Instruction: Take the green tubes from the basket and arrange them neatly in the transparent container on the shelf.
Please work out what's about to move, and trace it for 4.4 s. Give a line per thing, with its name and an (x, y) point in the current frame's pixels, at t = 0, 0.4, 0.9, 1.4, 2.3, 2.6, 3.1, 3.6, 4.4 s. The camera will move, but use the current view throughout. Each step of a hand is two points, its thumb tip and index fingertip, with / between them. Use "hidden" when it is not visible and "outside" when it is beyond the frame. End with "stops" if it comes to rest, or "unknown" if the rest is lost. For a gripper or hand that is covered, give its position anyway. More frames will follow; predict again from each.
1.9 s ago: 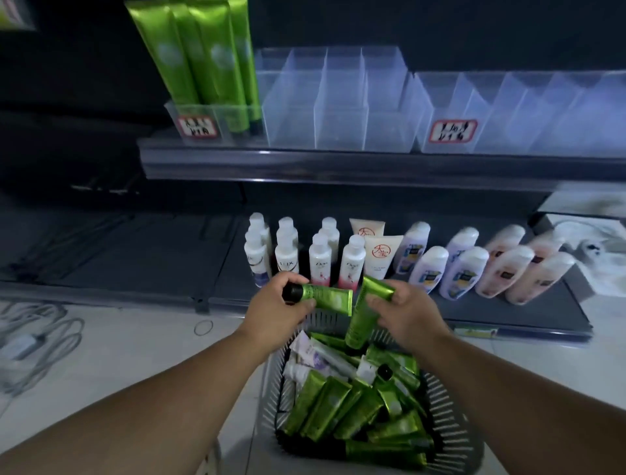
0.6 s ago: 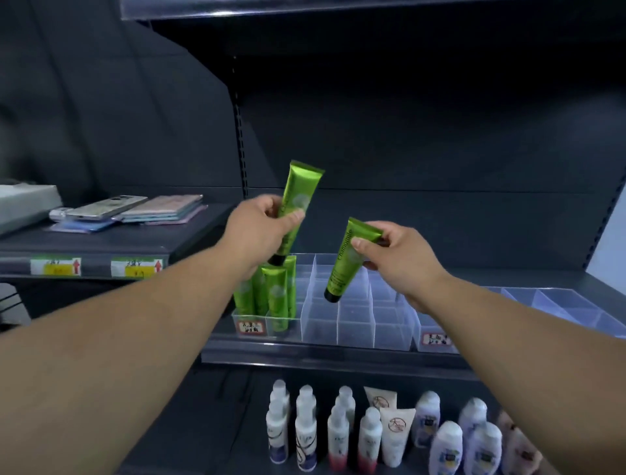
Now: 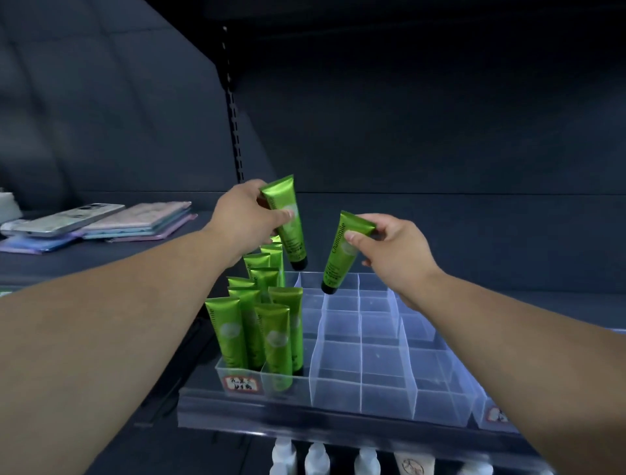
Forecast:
green tube with black cap: (287, 221) (294, 261) (296, 272) stops
green tube with black cap: (344, 252) (322, 266) (319, 273) (312, 280) (311, 284) stops
left hand: (297, 210)/(284, 203) (302, 255)/(294, 247) (295, 266)/(296, 255) (291, 256)/(295, 254) (335, 275)/(324, 245) (391, 394)/(364, 330) outside outside outside
right hand: (347, 230)/(346, 222) (321, 245)/(316, 238) (320, 251)/(316, 248) (319, 259)/(305, 254) (345, 301)/(348, 277) (386, 408)/(386, 351) outside outside outside

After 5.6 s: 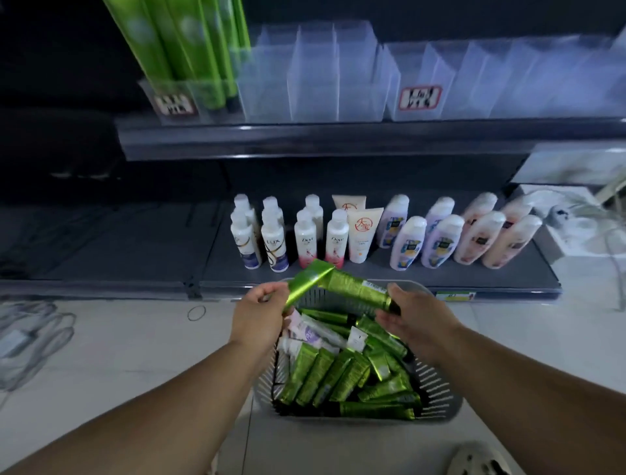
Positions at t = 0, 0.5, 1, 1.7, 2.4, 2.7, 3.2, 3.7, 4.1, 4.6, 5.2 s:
green tube with black cap: (306, 281) (265, 180) outside outside outside outside outside outside stops
green tube with black cap: (362, 291) (377, 172) outside outside outside outside outside (255, 6) outside (249, 10) outside
left hand: (286, 287)/(288, 286) (297, 194)/(310, 201) outside outside outside outside outside outside outside outside outside
right hand: (388, 288)/(382, 293) (353, 203)/(340, 193) outside outside outside outside outside outside outside (250, 28)/(240, 33) outside

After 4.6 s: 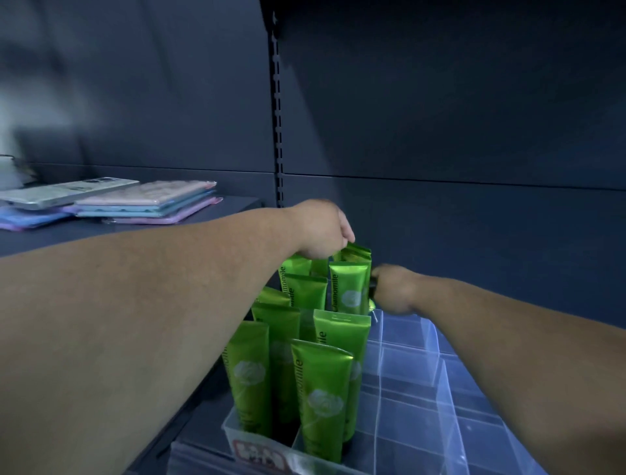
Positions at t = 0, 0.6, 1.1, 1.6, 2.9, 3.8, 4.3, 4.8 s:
green tube with black cap: (371, 279) (380, 257) (381, 262) (380, 274) hidden hidden hidden hidden
left hand: (346, 236)/(355, 239) (400, 208)/(370, 204) (387, 235)/(397, 221) (354, 231)/(374, 216) outside outside outside outside
right hand: (367, 293)/(355, 297) (383, 258)/(396, 246) (367, 253)/(370, 219) (378, 255)/(380, 257) unknown

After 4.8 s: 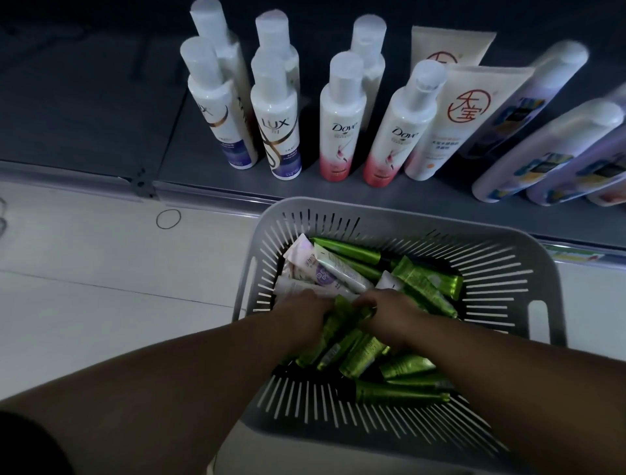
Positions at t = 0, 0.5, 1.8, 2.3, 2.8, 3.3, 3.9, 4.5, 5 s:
green tube with black cap: (318, 338) (332, 303) hidden hidden hidden hidden hidden hidden hidden
left hand: (319, 327)/(333, 316) (332, 305)/(342, 286) unknown

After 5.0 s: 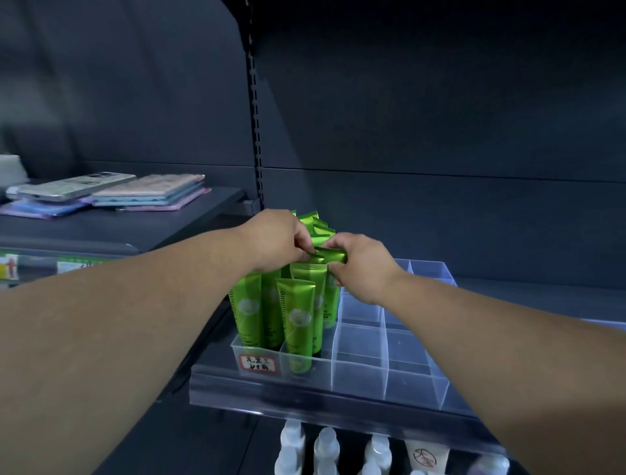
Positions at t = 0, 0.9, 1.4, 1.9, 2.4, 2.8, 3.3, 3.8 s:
left hand: (311, 255)/(314, 252) (327, 250)/(332, 246) outside/(406, 464) outside outside outside outside outside
right hand: (330, 262)/(320, 247) (373, 300)/(365, 274) outside outside outside outside outside outside

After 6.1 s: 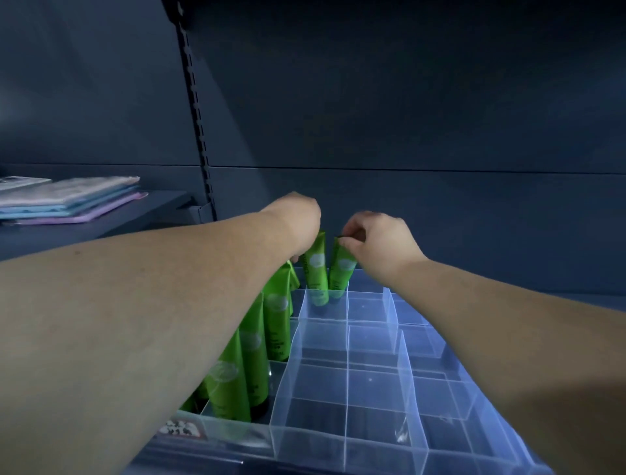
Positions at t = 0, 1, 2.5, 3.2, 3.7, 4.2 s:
left hand: (295, 244)/(302, 233) (304, 223)/(313, 227) outside outside outside outside
right hand: (342, 235)/(342, 236) (358, 236)/(336, 214) outside outside outside outside

